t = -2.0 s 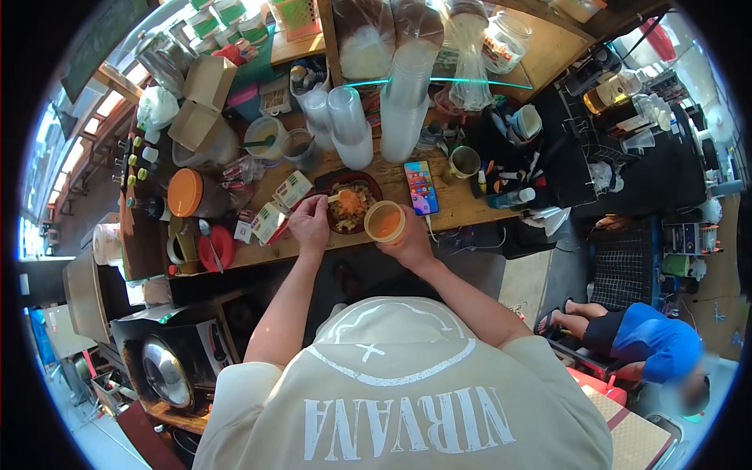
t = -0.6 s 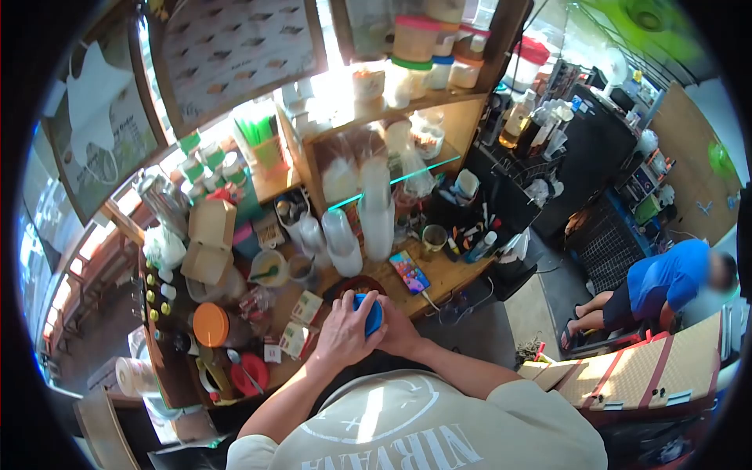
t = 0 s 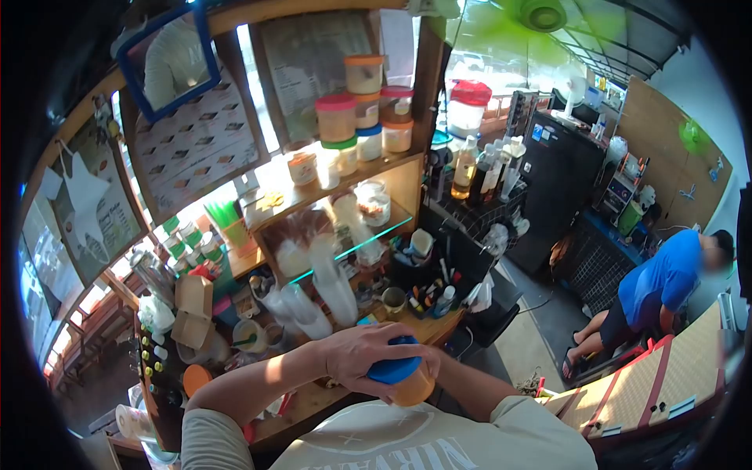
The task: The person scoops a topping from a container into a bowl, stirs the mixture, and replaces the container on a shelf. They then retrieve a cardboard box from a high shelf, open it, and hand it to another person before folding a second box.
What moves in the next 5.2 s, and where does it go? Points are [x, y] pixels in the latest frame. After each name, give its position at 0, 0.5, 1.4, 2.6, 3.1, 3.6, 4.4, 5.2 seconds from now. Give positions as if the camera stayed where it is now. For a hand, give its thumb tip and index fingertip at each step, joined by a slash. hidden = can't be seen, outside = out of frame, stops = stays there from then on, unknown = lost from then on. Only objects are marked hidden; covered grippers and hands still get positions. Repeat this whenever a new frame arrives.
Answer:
plastic jar of bright orange seasoning: [410, 383] [451, 221] [495, 216] [397, 107] [400, 108] [400, 108] [400, 108] hidden
blue jar lid: [395, 362] [473, 183] [509, 191] [400, 91] [401, 91] [401, 91] hidden hidden
labeled plastic jar of brown seasoning: [396, 108] [396, 108] [388, 115] [339, 362] [351, 352] [365, 351] [359, 332] [360, 337]
pink jar lid: [396, 92] [396, 92] hidden [330, 351] [343, 337] [365, 335] [332, 324] hidden
small black spoon: hidden hidden hidden hidden hidden hidden [364, 325] [357, 339]
left hand: [392, 388]/[427, 351] [456, 231]/[465, 179] [399, 108]/[393, 92] [356, 368]/[329, 343] [363, 349]/[341, 313] [374, 342]/[354, 309] [327, 306]/[334, 314] [365, 333]/[361, 327]
right hand: [415, 391]/[368, 366] [459, 232]/[433, 196] [485, 227]/[491, 206] [389, 117]/[412, 101] [353, 379]/[332, 342] [358, 365]/[355, 324] [356, 349]/[362, 308] [357, 358]/[353, 320]

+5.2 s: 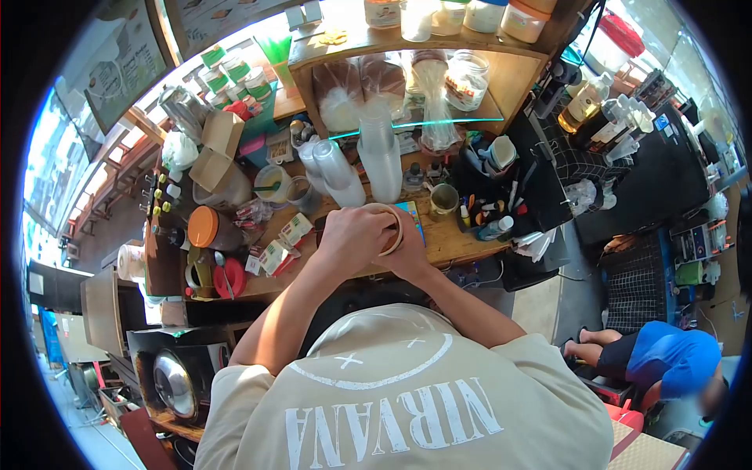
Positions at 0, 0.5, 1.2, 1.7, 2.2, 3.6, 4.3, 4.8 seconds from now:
labeled plastic jar of brown seasoning: [385, 230] [378, 241] [377, 246] [377, 252] [351, 226] [399, 251] [398, 255] [380, 246]
small black spoon: [378, 235] [368, 243] [322, 229] [326, 233] [342, 228] [343, 242] [346, 245] [368, 243]
left hand: [389, 234]/[388, 224] [365, 228]/[360, 229] [313, 225]/[316, 229] [309, 229]/[317, 236] [333, 222]/[330, 219] [337, 243]/[334, 247] [332, 244]/[332, 251] [359, 248]/[356, 244]
right hand: [370, 256]/[384, 209] [377, 264]/[387, 222] [375, 270]/[387, 232] [375, 274]/[386, 237] [347, 252]/[352, 213] [396, 271]/[407, 235] [398, 277]/[405, 239] [379, 265]/[387, 229]

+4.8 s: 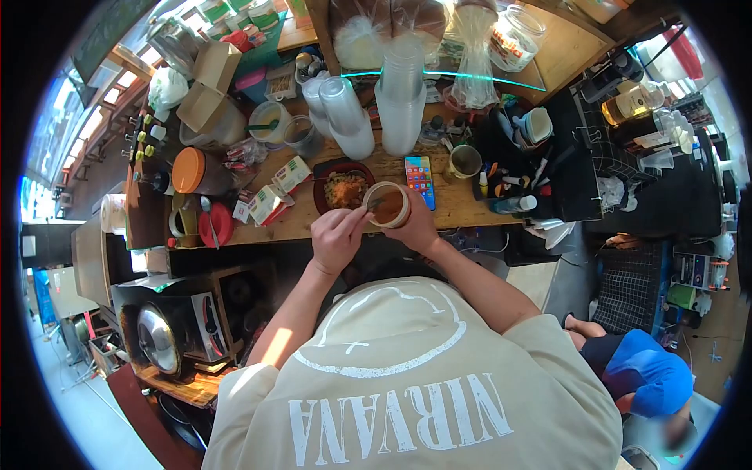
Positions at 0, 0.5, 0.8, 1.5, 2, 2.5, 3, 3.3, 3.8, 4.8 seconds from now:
labeled plastic jar of brown seasoning: [387, 206] [391, 208] [398, 217] [400, 221] [393, 215] [389, 206] [402, 220] [407, 222] [400, 219] [390, 216]
small black spoon: [375, 206] [338, 192] [348, 204] [352, 206] [346, 196] [348, 192] [344, 196] [343, 197] [340, 200] [327, 203]
left hand: [364, 210]/[360, 205] [324, 191]/[322, 193] [339, 201]/[335, 204] [347, 202]/[343, 205] [331, 198]/[330, 199] [334, 194]/[332, 192] [350, 193]/[346, 197] [344, 195]/[337, 201] [328, 198]/[325, 200] [315, 203]/[314, 204]
right hand: [383, 228]/[397, 188] [388, 232]/[402, 194] [396, 240]/[410, 200] [399, 244]/[412, 204] [394, 239]/[405, 198] [385, 230]/[398, 191] [400, 242]/[413, 204] [404, 245]/[418, 206] [398, 242]/[410, 203] [390, 240]/[400, 200]

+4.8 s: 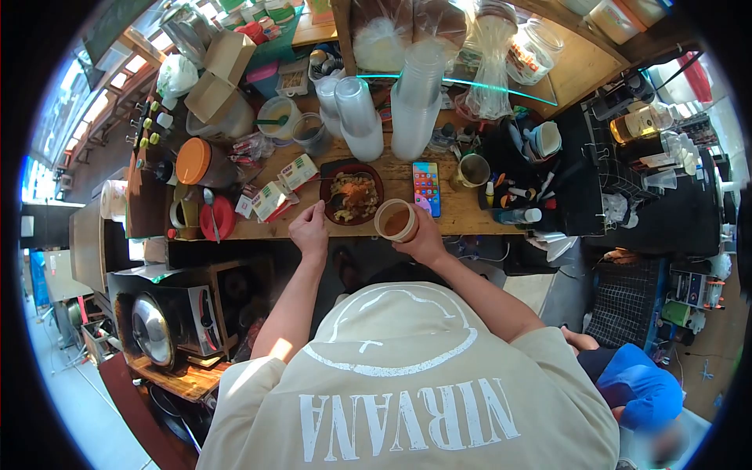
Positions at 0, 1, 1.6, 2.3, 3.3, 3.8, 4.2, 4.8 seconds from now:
labeled plastic jar of brown seasoning: [396, 221] [396, 209] [379, 140] [424, 141] [604, 141] outside outside outside
pink jar lid: hidden hidden hidden [435, 120] [653, 121] hidden hidden hidden
small black spoon: [334, 203] [396, 210] [368, 128] hidden hidden hidden hidden hidden
plastic jar of pale orange seasoning: hidden hidden hidden hidden hidden hidden [265, 49] [342, 263]
coral-pink jar lid: hidden hidden hidden hidden hidden hidden outside [328, 258]
left hand: [321, 202]/[320, 204] [388, 209]/[385, 201] [336, 135]/[376, 121] [458, 134]/[424, 89] unknown
right hand: [395, 244]/[407, 205] [390, 234]/[403, 192] [356, 184]/[378, 124] [388, 161]/[419, 119] [617, 184]/[616, 105] unknown

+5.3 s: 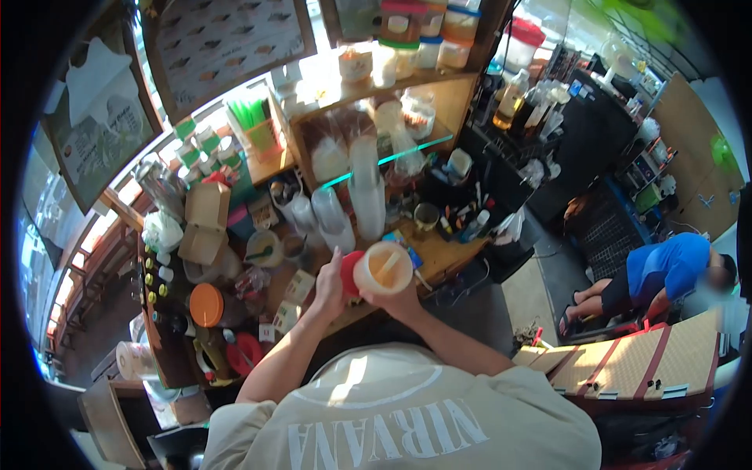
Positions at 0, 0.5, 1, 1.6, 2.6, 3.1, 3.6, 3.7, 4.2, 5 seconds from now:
plastic jar of pale orange seasoning: [384, 270] [350, 271] [370, 273] [367, 273] [356, 261] [344, 253] [418, 215] [431, 204] [470, 137] [480, 58]
coral-pink jar lid: [351, 273] hidden hidden hidden [335, 279] [323, 248] [424, 184] [446, 170] [477, 110] [478, 34]
small translucent spoon: [387, 266] [376, 270] [365, 274] [357, 271] [356, 263] hidden hidden hidden hidden hidden
left hand: [340, 248]/[361, 259] [361, 275]/[352, 272] [359, 279]/[360, 274] [343, 264]/[345, 271] [318, 250]/[338, 245] [335, 243]/[327, 213] [426, 202]/[424, 161] [449, 199]/[459, 156] [488, 126]/[465, 104] [478, 54]/[476, 11]
right hand: [361, 294]/[376, 257] [342, 290]/[353, 251] [361, 281]/[369, 250] [368, 291]/[375, 257] [343, 286]/[352, 249] [337, 278]/[345, 243] [402, 227]/[404, 183] [425, 219]/[413, 177] [444, 154]/[457, 119] [476, 71]/[470, 41]

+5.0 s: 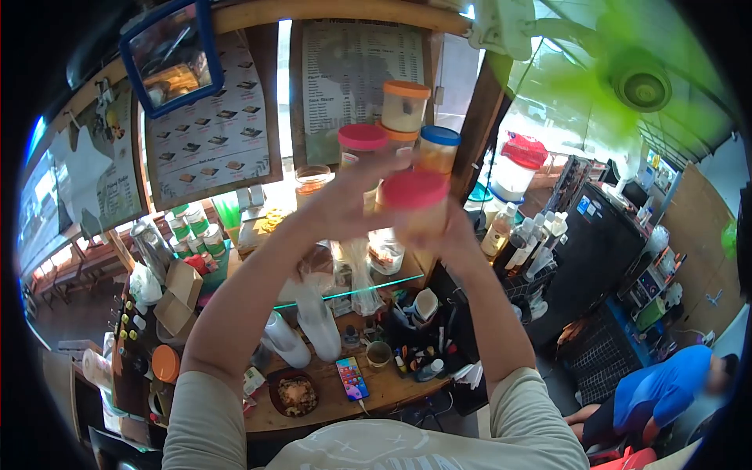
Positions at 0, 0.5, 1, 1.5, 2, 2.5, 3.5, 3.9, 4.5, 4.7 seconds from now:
labeled plastic jar of brown seasoning: [360, 155] [365, 161] [320, 143] [317, 157] [318, 156] [315, 155] [316, 158] [316, 158] [316, 158] hidden
pink jar lid: [363, 136] [367, 133] [317, 114] [315, 135] [314, 133] [312, 134] [308, 135] [308, 135] hidden hidden
plastic jar of pale orange seasoning: [417, 219] [446, 114] [443, 114] [444, 116] [444, 116] [444, 116] [444, 116] [444, 116] hidden hidden
coral-pink jar lid: [415, 188] [450, 97] [447, 97] [449, 98] [449, 98] [449, 98] [449, 98] [449, 98] hidden hidden
plastic jar of yellowish seasoning: [359, 199] [359, 199] [359, 199] [359, 199] [361, 197] [360, 196] [346, 411] [313, 404] [283, 393] [280, 395]
green jar lid: [357, 180] [357, 180] [357, 180] [357, 180] [358, 177] [359, 176] [333, 403] [304, 395] hidden hidden
left hand: [402, 222]/[413, 158] [383, 151]/[358, 120] [337, 129]/[311, 106] [330, 149]/[308, 127] [327, 153]/[306, 127] [324, 153]/[297, 124] [344, 426]/[365, 396] [326, 408]/[313, 377] [256, 379]/[280, 382] [248, 386]/[248, 380]
right hand: [404, 240]/[416, 191] [427, 123]/[468, 116] [427, 124]/[467, 113] [358, 216]/[384, 194] [346, 213]/[376, 204] [347, 212]/[372, 200] [336, 426]/[324, 394] [302, 421]/[309, 385] [270, 413]/[280, 380] [275, 413]/[283, 378]

